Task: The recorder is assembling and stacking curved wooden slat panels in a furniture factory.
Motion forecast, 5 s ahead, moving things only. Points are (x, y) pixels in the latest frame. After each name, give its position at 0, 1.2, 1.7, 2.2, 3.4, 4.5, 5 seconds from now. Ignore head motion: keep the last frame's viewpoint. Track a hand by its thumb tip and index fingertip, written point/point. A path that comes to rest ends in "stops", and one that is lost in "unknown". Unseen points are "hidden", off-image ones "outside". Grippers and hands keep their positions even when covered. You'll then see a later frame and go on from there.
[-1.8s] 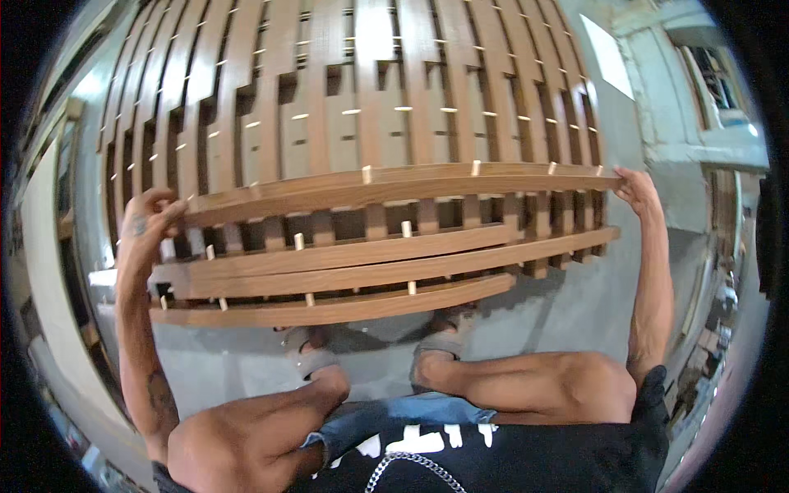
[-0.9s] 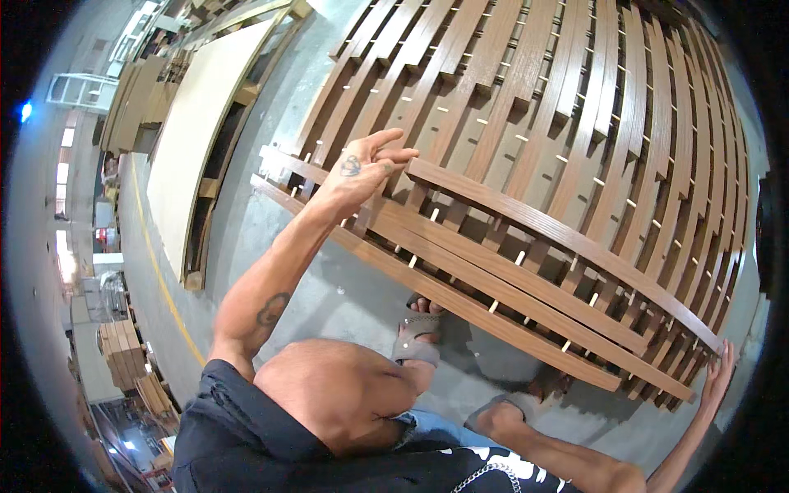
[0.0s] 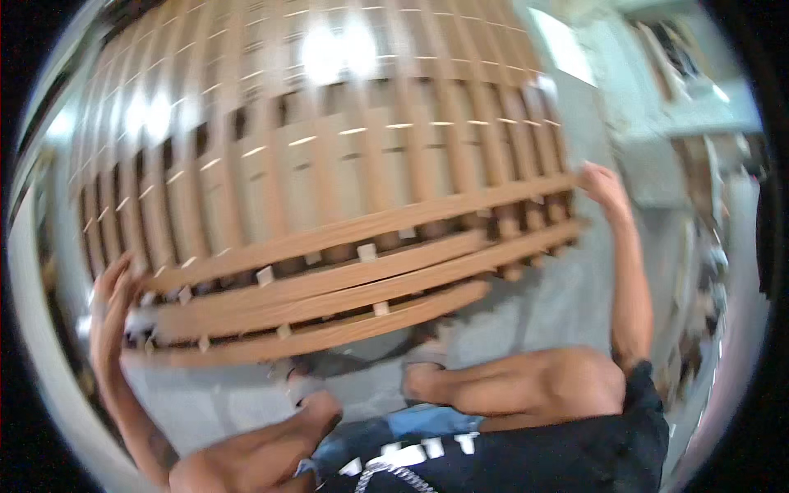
long brown wooden slat with dowels: (370, 226) (345, 232) (342, 231) (345, 238) (399, 229) (337, 257) (337, 257)
left hand: (124, 272)/(127, 259) (148, 251)/(148, 244) (144, 256)/(147, 263) (145, 259)/(145, 282) (143, 262)/(140, 291) (228, 50)/(214, 32) (235, 42)/(219, 29)
right hand: (590, 164)/(582, 172) (609, 180)/(609, 194) (603, 176)/(599, 186) (600, 180)/(594, 189) (596, 185)/(590, 195) outside outside

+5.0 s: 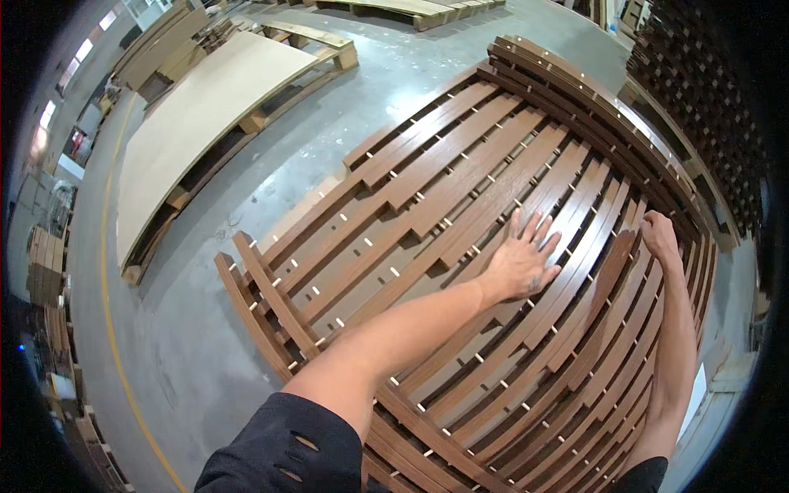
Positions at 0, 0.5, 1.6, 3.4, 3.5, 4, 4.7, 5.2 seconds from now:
brown wooden slat with dowels: hidden (629, 150) (625, 185) (401, 386) (432, 360) (474, 444) (482, 455) (487, 460)
left hand: (557, 267)/(556, 231) (550, 268)/(552, 231) (563, 267)/(560, 230) (251, 175)/(253, 180) (261, 176)/(259, 189) (295, 153)/(291, 165) (249, 174)/(251, 180) (236, 210)/(239, 212)
right hand: (642, 219)/(647, 219) (644, 184)/(659, 164) (643, 204)/(636, 187) (473, 404)/(481, 397) (570, 431)/(574, 421) (553, 489)/(543, 492) (551, 490)/outside (556, 492)/outside

